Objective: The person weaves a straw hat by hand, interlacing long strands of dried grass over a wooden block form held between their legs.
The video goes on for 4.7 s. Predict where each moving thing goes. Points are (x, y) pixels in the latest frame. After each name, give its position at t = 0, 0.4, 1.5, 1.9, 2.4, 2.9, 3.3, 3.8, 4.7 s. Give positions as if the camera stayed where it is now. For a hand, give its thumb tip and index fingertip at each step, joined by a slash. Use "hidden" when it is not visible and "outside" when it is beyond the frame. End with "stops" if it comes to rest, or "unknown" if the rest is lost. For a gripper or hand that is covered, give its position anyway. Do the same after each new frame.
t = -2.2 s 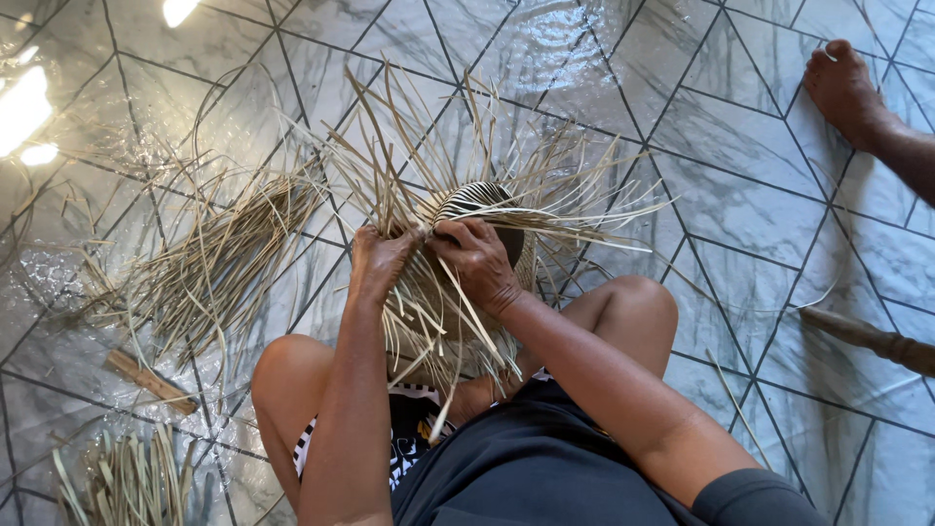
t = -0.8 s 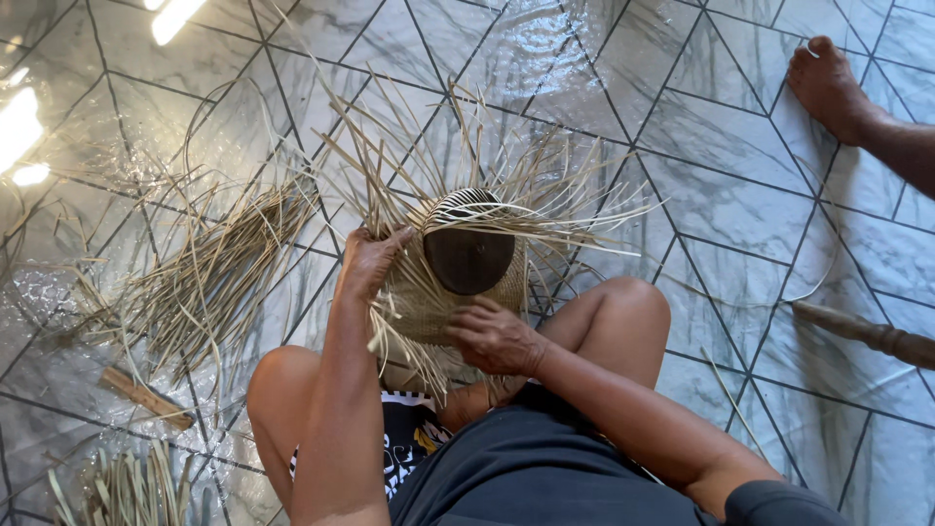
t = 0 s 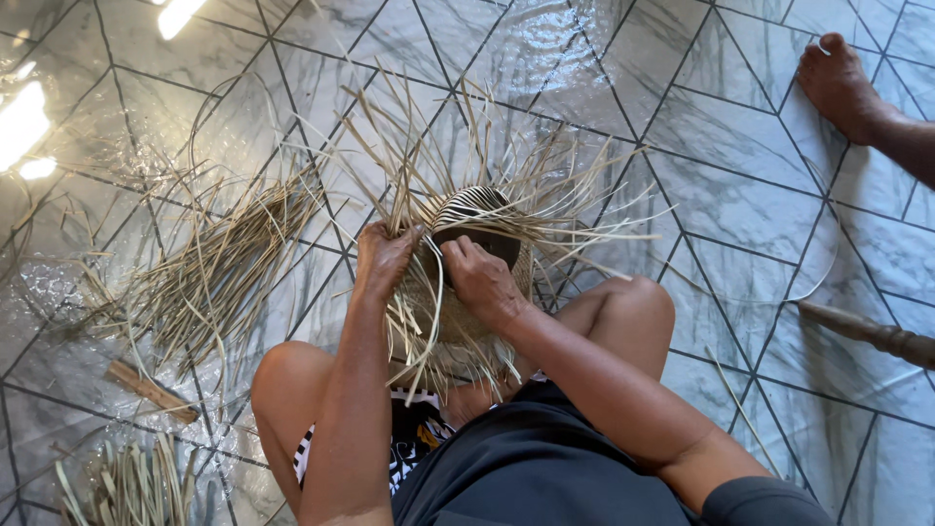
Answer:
long dried grass strand: (437, 314) (440, 323) (539, 324) (528, 334) (515, 326) (512, 349) (503, 323) (499, 361) (489, 332)
left hand: (432, 225)/(421, 239) (426, 225)/(420, 236) (418, 234)/(411, 252) (420, 233)/(412, 249) (425, 229)/(418, 239) (420, 232)/(412, 238) (419, 234)/(409, 237) (442, 259)/(364, 220) (553, 389)/(556, 354)
right hand: (451, 258)/(450, 256) (446, 283)/(448, 272) (586, 361)/(571, 365) (575, 355)/(563, 351) (539, 375)/(545, 358) (536, 351)/(546, 355) (527, 343)/(526, 340) (537, 390)/(541, 395) (565, 377)/(564, 383)

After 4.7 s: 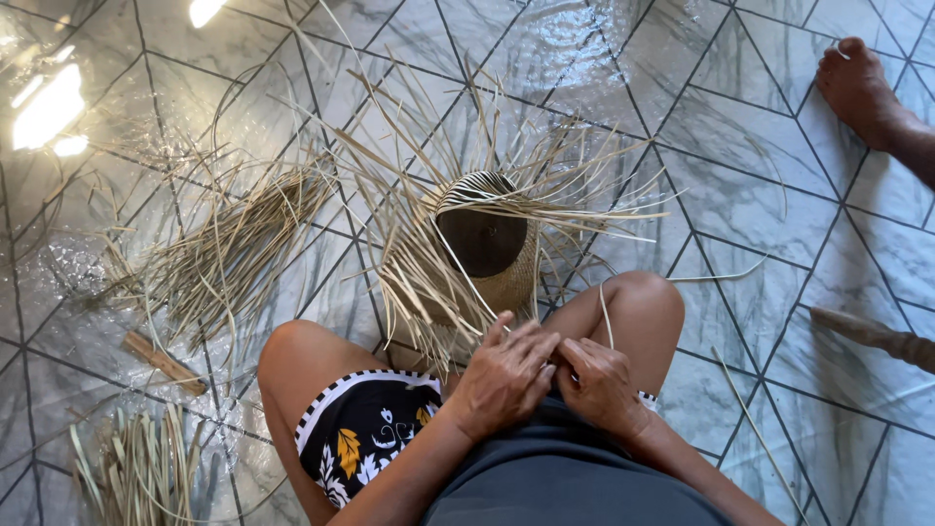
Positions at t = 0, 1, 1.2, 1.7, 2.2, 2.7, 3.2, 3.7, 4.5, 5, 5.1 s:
long dried grass strand: (492, 314) (483, 312) (483, 311) (477, 307) (473, 307) (477, 314) (471, 316) (468, 304) (389, 259) (378, 280) (376, 283)
left hand: (553, 368)/(557, 334) (542, 344)/(539, 337) (540, 341)/(538, 325) (529, 336)/(531, 322) (527, 334)/(525, 325) (555, 410)/(556, 371) (476, 347)/(474, 351) (391, 278)/(363, 258) (383, 267)/(385, 271) (355, 310)/(364, 310) (349, 315)/(358, 314)
right hand: (566, 359)/(564, 365) (558, 347)/(554, 352) (550, 335)/(538, 342) (539, 328)/(535, 339) (536, 328)/(526, 325) (593, 236)/(586, 221) (501, 338)/(497, 327) unknown

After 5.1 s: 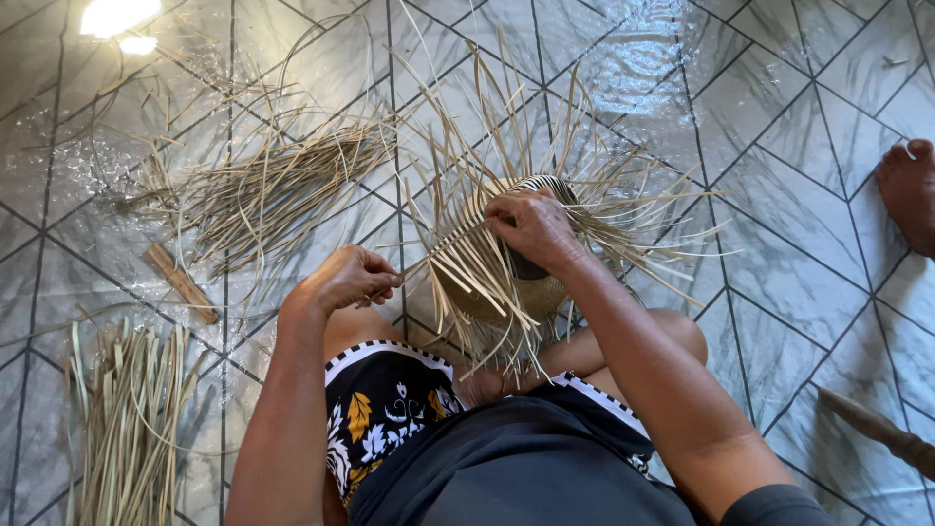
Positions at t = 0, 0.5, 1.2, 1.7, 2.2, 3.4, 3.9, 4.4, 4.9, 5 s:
long dried grass strand: (425, 260) (404, 269) (431, 250) (428, 250) (433, 248) (430, 247) hidden hidden hidden hidden
left hand: (392, 285)/(398, 286) (365, 300)/(371, 300) (430, 258)/(432, 253) (423, 253)/(429, 245) (434, 250)/(430, 244) (427, 252)/(425, 249) stops

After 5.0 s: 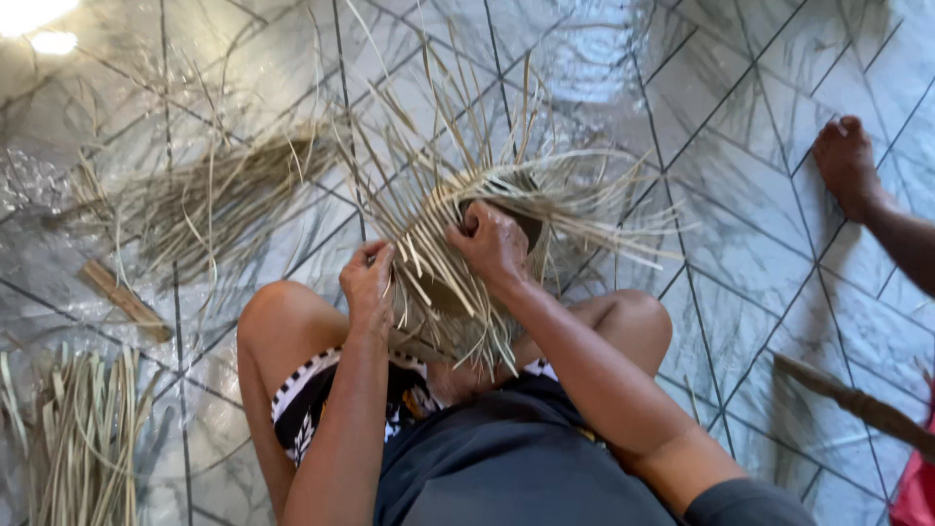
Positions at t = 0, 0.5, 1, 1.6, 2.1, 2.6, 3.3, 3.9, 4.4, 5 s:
left hand: (390, 247)/(383, 246) (390, 246)/(383, 244) (392, 251)/(389, 249) (388, 249)/(393, 245) (389, 250)/(392, 245) (399, 251)/(398, 247) (390, 241)/(395, 243) (400, 249)/(401, 248) (398, 242)/(399, 235) (403, 241)/(405, 252)
right hand: (445, 232)/(471, 232) (445, 238)/(472, 226) (414, 250)/(394, 249) (376, 243)/(388, 240) (405, 270)/(398, 265) (366, 229)/(379, 227) (392, 248)/(388, 240) (383, 229)/(389, 233) (403, 253)/(397, 249) (412, 261)/(406, 256)

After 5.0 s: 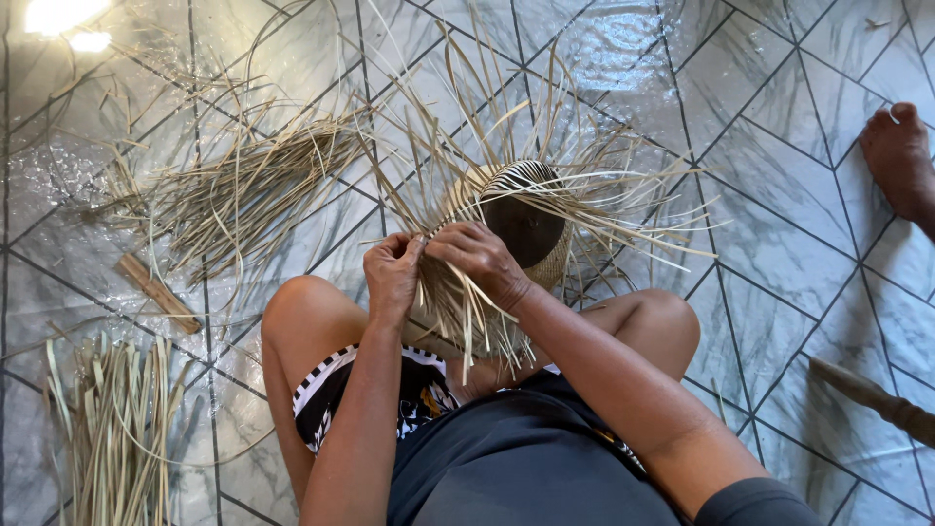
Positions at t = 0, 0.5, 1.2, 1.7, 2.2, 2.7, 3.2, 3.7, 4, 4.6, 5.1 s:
left hand: (425, 237)/(427, 247) (425, 232)/(428, 238) (423, 236)/(394, 225) (406, 232)/(401, 231) (347, 227)/(343, 225) (410, 238)/(403, 241) (316, 225)/(310, 236) (417, 242)/(408, 227) (418, 240)/(407, 227) (412, 238)/(409, 237) (346, 232)/(315, 225)
right hand: (434, 258)/(428, 253) (411, 212)/(410, 202) (417, 223)/(423, 226) stops

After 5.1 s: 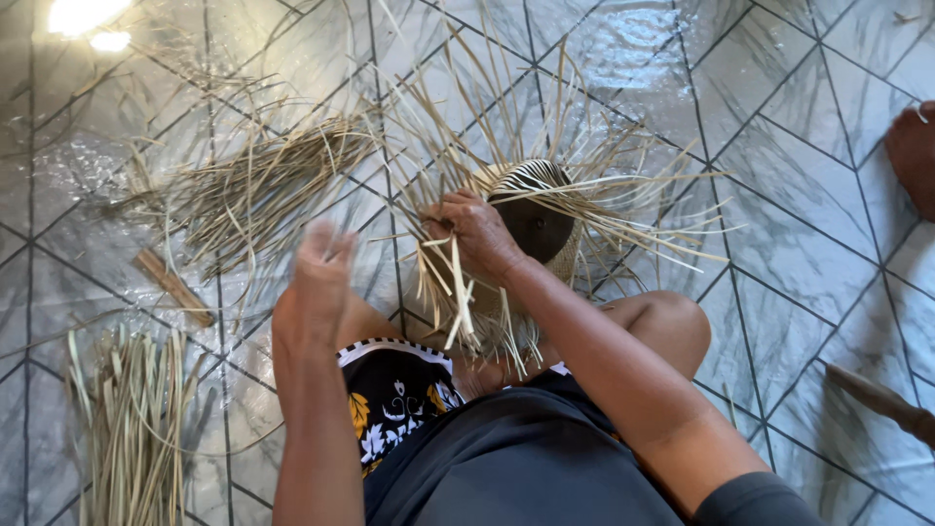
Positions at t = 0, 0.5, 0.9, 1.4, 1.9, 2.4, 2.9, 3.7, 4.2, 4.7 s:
left hand: (355, 232)/(325, 224) (435, 230)/(435, 236) (433, 229)/(434, 242) (437, 233)/(439, 241) (430, 225)/(438, 228) (442, 228)/(442, 229) (445, 226)/(438, 242) (444, 224)/(445, 227) (450, 221)/(443, 237) (449, 220)/(446, 216)
right hand: (429, 223)/(434, 230) (437, 221)/(433, 216) (441, 248)/(442, 244) (443, 231)/(441, 233) (430, 224)/(445, 222) (454, 252)/(449, 244) (418, 202)/(423, 201) (459, 245)/(450, 238) (433, 199)/(434, 191) (467, 247)/(464, 243)

